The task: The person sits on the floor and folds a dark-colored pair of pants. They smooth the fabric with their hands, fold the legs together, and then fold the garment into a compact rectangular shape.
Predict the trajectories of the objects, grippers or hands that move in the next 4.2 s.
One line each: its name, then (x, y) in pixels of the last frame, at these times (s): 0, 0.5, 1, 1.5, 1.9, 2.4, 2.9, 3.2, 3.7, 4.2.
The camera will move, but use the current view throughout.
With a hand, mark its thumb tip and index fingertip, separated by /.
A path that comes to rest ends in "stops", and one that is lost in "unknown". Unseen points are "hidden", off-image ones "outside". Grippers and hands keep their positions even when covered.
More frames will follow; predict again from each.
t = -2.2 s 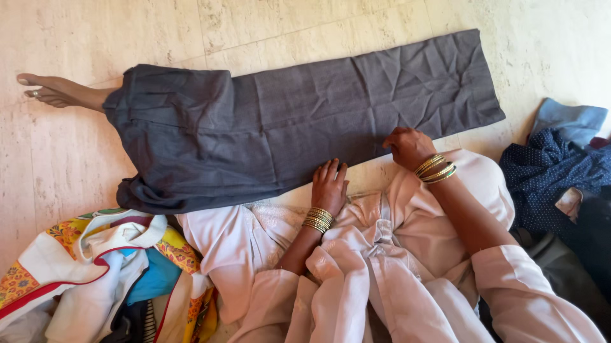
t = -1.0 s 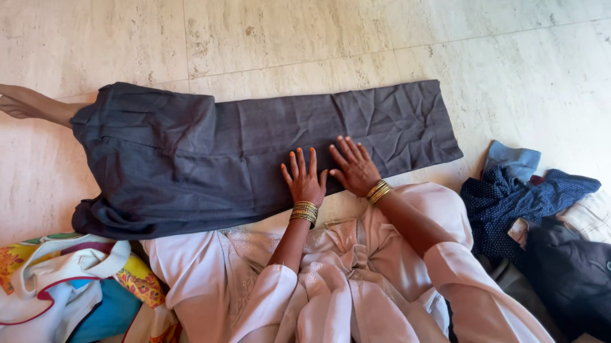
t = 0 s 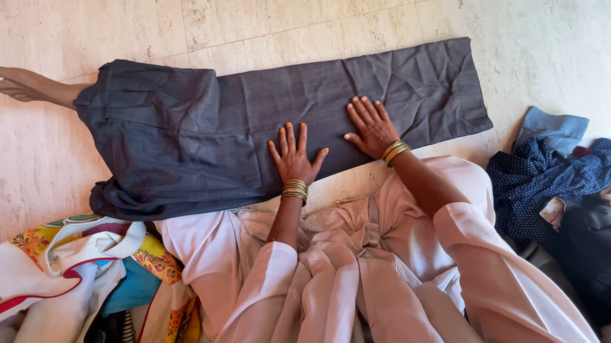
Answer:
left hand: (326, 150)/(302, 124) (307, 155)/(274, 136) (320, 165)/(297, 139) (314, 168)/(294, 145) (315, 167)/(296, 145) (247, 173)/(213, 164) (304, 144)/(275, 123) (303, 150)/(278, 131) (316, 147)/(292, 125) (323, 141)/(300, 118)
right hand: (345, 136)/(350, 104) (366, 117)/(388, 85) (356, 128)/(368, 97) (335, 141)/(337, 112) (396, 99)/(431, 79) (358, 138)/(385, 106) (331, 164)/(331, 132) (334, 150)/(340, 119) (379, 104)/(406, 76) (373, 102)/(388, 77)

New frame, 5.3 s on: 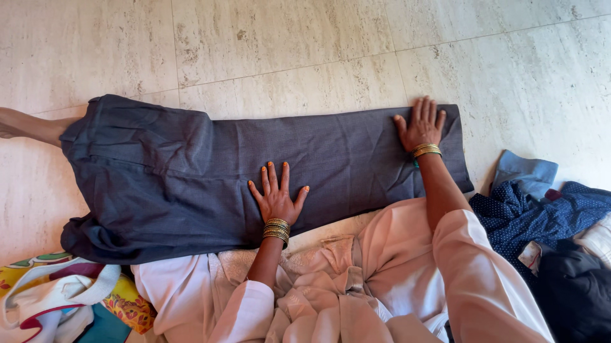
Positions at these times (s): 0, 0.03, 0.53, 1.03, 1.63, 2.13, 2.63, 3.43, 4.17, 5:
dark gray pants: (269, 176) (269, 176) (269, 176) (269, 176) (269, 176) (269, 176) (269, 176) (267, 173) (248, 192) (283, 202)
left hand: (308, 186)/(284, 161) (308, 186)/(284, 161) (315, 160)/(296, 134) (253, 153)/(225, 135) (310, 161)/(288, 137) (307, 162)/(284, 137) (308, 160)/(286, 135) (310, 161)/(288, 137) (289, 149)/(267, 123) (195, 170)/(197, 156)
right hand: (392, 117)/(417, 97) (398, 116)/(425, 97) (350, 144)/(360, 116) (381, 118)/(406, 93) (398, 130)/(417, 101) (386, 146)/(398, 113) (345, 162)/(351, 118) (409, 122)/(408, 109) (418, 179)/(412, 175) unknown

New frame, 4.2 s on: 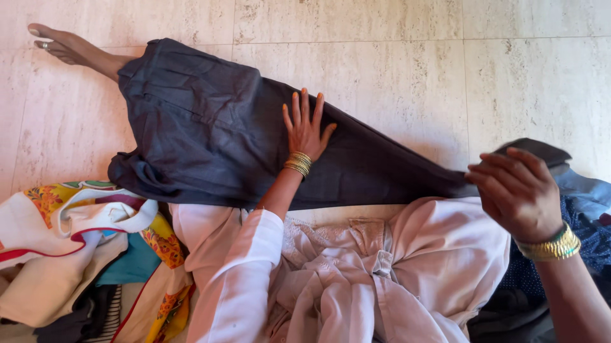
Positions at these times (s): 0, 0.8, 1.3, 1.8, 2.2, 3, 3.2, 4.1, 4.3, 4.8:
dark gray pants: (305, 157) (322, 176) (346, 227) (421, 266) (312, 44) (334, 118) (337, 124) (325, 127) stops
left hand: (335, 125)/(320, 94) (239, 130)/(244, 116) (230, 161)/(226, 146) (294, 257)/(293, 227) (166, 87)/(155, 59) (215, 148)/(164, 133) (168, 152)/(136, 140) (312, 138)/(280, 118) stops

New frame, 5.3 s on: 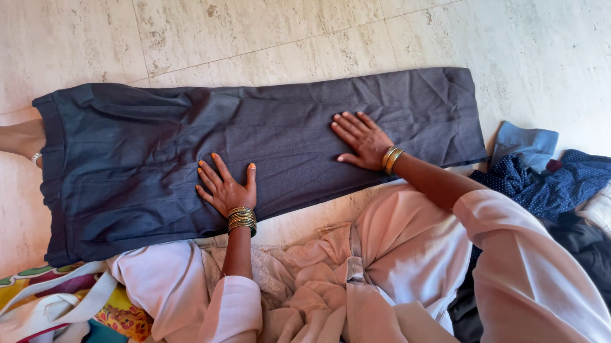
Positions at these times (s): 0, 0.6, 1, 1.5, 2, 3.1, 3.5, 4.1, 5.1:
dark gray pants: (263, 151) (263, 151) (263, 151) (263, 151) (268, 155) (277, 154) (261, 154) (246, 156) (250, 157)
left hand: (254, 165)/(212, 154) (253, 164)/(213, 153) (261, 184)/(230, 168) (267, 192)/(237, 174) (101, 213)/(58, 250) (76, 190)/(73, 209) (12, 236)/outside (286, 170)/(257, 148) (287, 169)/(257, 149)
right hand: (340, 156)/(337, 120) (458, 135)/(477, 118) (400, 138)/(405, 125) (345, 176)/(339, 171) (331, 182)/(330, 172) (333, 180)/(334, 168) (327, 176)/(327, 164) (330, 149)/(337, 116) (448, 103)/(462, 98)

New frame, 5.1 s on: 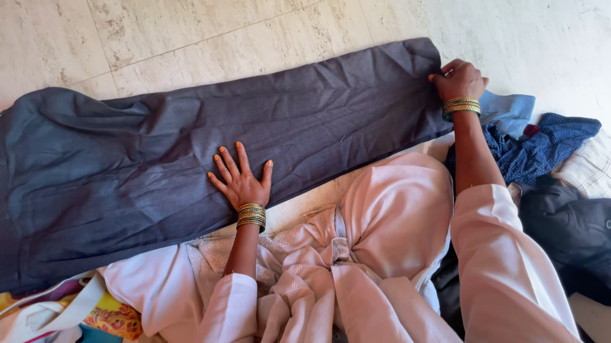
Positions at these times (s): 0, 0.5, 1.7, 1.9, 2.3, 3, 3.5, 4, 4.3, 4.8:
left hand: (270, 160)/(237, 140) (269, 159)/(236, 140) (287, 151)/(257, 129) (289, 151)/(258, 129) (311, 184)/(304, 174) (269, 194)/(250, 178) (264, 164)/(243, 147) (191, 150)/(150, 152) (169, 120)/(148, 107) (134, 95)/(131, 91)
right hand: (430, 79)/(445, 72) (399, 99)/(412, 66) (385, 92)/(397, 57) (412, 94)/(424, 64) (426, 130)/(418, 120) (300, 190)/(291, 182) (285, 165)/(284, 137) (312, 106)/(331, 73) (328, 99)/(354, 73) (331, 101)/(357, 73)

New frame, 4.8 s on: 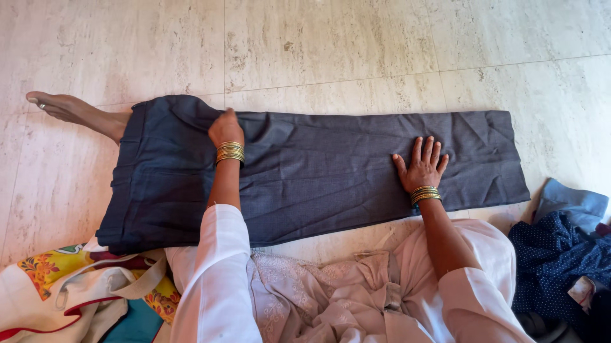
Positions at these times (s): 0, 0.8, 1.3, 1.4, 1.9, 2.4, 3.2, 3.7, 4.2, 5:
left hand: (231, 116)/(229, 113) (330, 171)/(315, 149) (331, 172)/(316, 150) (331, 172)/(316, 150) (330, 172)/(314, 150) stops
right hand: (394, 155)/(422, 137) (360, 157)/(372, 130) (431, 132)/(463, 115) (416, 142)/(444, 117) (414, 145)/(431, 118) (409, 177)/(417, 143) (427, 138)/(449, 111) (473, 132)/(495, 112) (487, 181)/(483, 178) (384, 173)/(378, 172)

